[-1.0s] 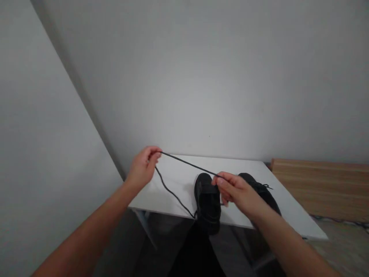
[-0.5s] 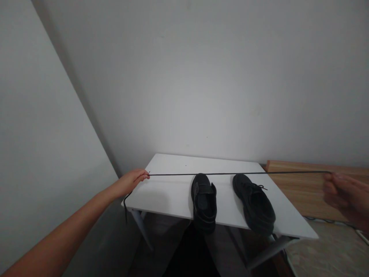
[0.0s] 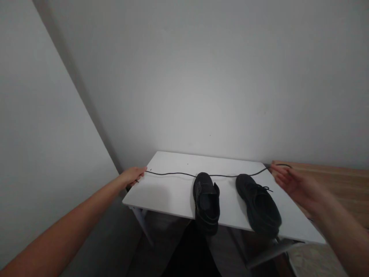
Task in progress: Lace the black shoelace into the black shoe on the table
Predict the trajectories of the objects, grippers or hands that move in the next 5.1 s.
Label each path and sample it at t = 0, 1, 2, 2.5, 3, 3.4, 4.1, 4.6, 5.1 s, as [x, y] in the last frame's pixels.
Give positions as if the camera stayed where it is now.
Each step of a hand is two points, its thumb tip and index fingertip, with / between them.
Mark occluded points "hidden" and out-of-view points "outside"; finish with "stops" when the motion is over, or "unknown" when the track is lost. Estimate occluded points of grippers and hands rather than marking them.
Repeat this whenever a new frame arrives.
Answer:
black shoelace: [212, 175] [192, 180] [194, 179] [194, 182] [194, 181] [192, 181] [192, 179] [198, 182] [202, 174]
left hand: [149, 168]/[144, 175] [192, 184]/[187, 181] [197, 184]/[196, 179] [198, 183]/[197, 184] [202, 192]/[201, 185] [201, 194]/[202, 185] [201, 194]/[201, 184] [197, 181]/[199, 181] [197, 177]/[202, 172]
right hand: [283, 170]/[283, 171] [215, 183]/[221, 186] [216, 183]/[223, 186] [216, 182]/[222, 185] [215, 182]/[215, 186] [215, 184]/[212, 184] [205, 184]/[201, 186] [205, 182]/[201, 185] [205, 182]/[202, 182]

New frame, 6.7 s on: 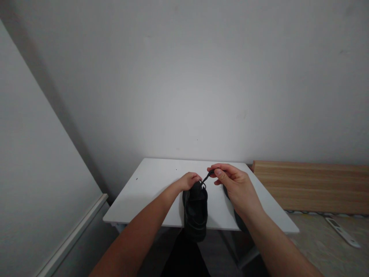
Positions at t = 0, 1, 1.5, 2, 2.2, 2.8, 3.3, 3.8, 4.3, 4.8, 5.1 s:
black shoelace: [205, 178] [199, 160] [201, 164] [208, 172] [207, 173] [205, 164] [198, 165] [200, 183] [203, 189] [198, 192] [196, 192]
right hand: [215, 170]/[210, 168] [205, 139]/[200, 141] [207, 135]/[203, 141] [212, 150]/[209, 153] [213, 147]/[211, 151] [208, 139]/[209, 142] [210, 136]/[214, 142] [247, 144]/[248, 147] [218, 184]/[219, 182] [210, 193]/[209, 194] [209, 193]/[207, 194]

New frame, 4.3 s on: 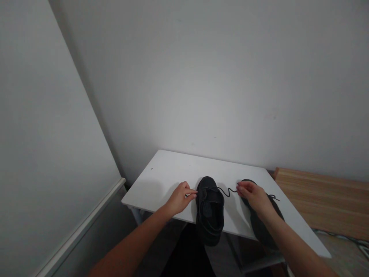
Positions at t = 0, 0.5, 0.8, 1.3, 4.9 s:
black shoelace: [221, 190] [215, 191] [212, 191] [213, 190] [221, 186]
left hand: [196, 195]/[198, 193] [199, 191]/[201, 190] [199, 191]/[201, 191] [203, 192]/[204, 191] unknown
right hand: [238, 187]/[239, 185] [228, 195]/[226, 196] [226, 195]/[224, 196] [225, 195]/[221, 195] [232, 183]/[230, 182]

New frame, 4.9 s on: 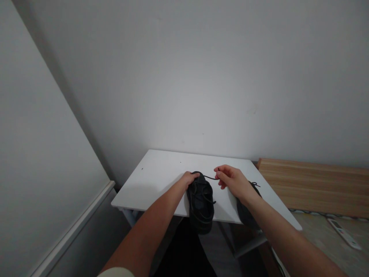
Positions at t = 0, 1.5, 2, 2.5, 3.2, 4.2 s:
black shoelace: [206, 178] [211, 179] [212, 173] [209, 166] [207, 180] [204, 180]
right hand: [216, 174]/[214, 173] [218, 170]/[221, 182] [213, 155]/[210, 165] [220, 153]/[210, 158] [239, 157]/[237, 157] [212, 187]/[211, 188]

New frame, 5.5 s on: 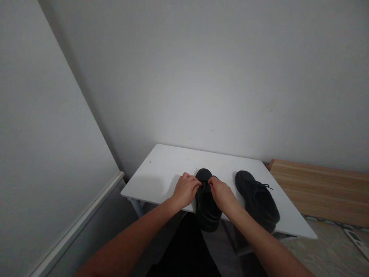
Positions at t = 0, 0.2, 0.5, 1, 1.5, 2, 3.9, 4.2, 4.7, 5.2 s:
black shoelace: [206, 182] [211, 179] [206, 183] [212, 178] [211, 178] [218, 172] [222, 172] [218, 168] [221, 172] [214, 182]
left hand: [199, 186]/[202, 186] [197, 186]/[202, 187] [198, 172]/[197, 168] [207, 173]/[202, 169] [203, 181]/[206, 181] unknown
right hand: [212, 184]/[208, 185] [209, 187]/[206, 189] [210, 182]/[210, 187] [216, 173]/[217, 174] [219, 175]/[219, 178] [218, 163]/[218, 166] [233, 152]/[243, 155] [222, 153]/[228, 154] [239, 165]/[241, 167] [215, 179]/[211, 180]

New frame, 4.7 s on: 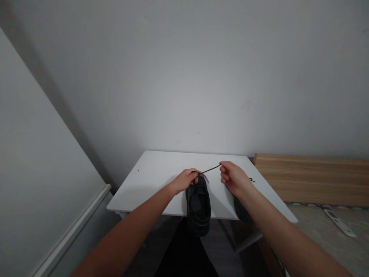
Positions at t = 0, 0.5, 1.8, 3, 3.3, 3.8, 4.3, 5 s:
black shoelace: [205, 172] [200, 182] [203, 185] [203, 183] [203, 183] [203, 183] stops
left hand: [199, 173]/[203, 177] [199, 180]/[203, 183] [189, 182]/[192, 184] [201, 189]/[200, 189] [199, 184]/[202, 186] [198, 178]/[199, 179] [203, 188]/[201, 188] [197, 182]/[198, 185]
right hand: [220, 162]/[222, 164] [200, 179]/[197, 181] [213, 183]/[214, 188] [203, 183]/[201, 183] [204, 183]/[202, 181] [206, 184]/[203, 181] [204, 183]/[202, 182] [206, 183]/[205, 186]

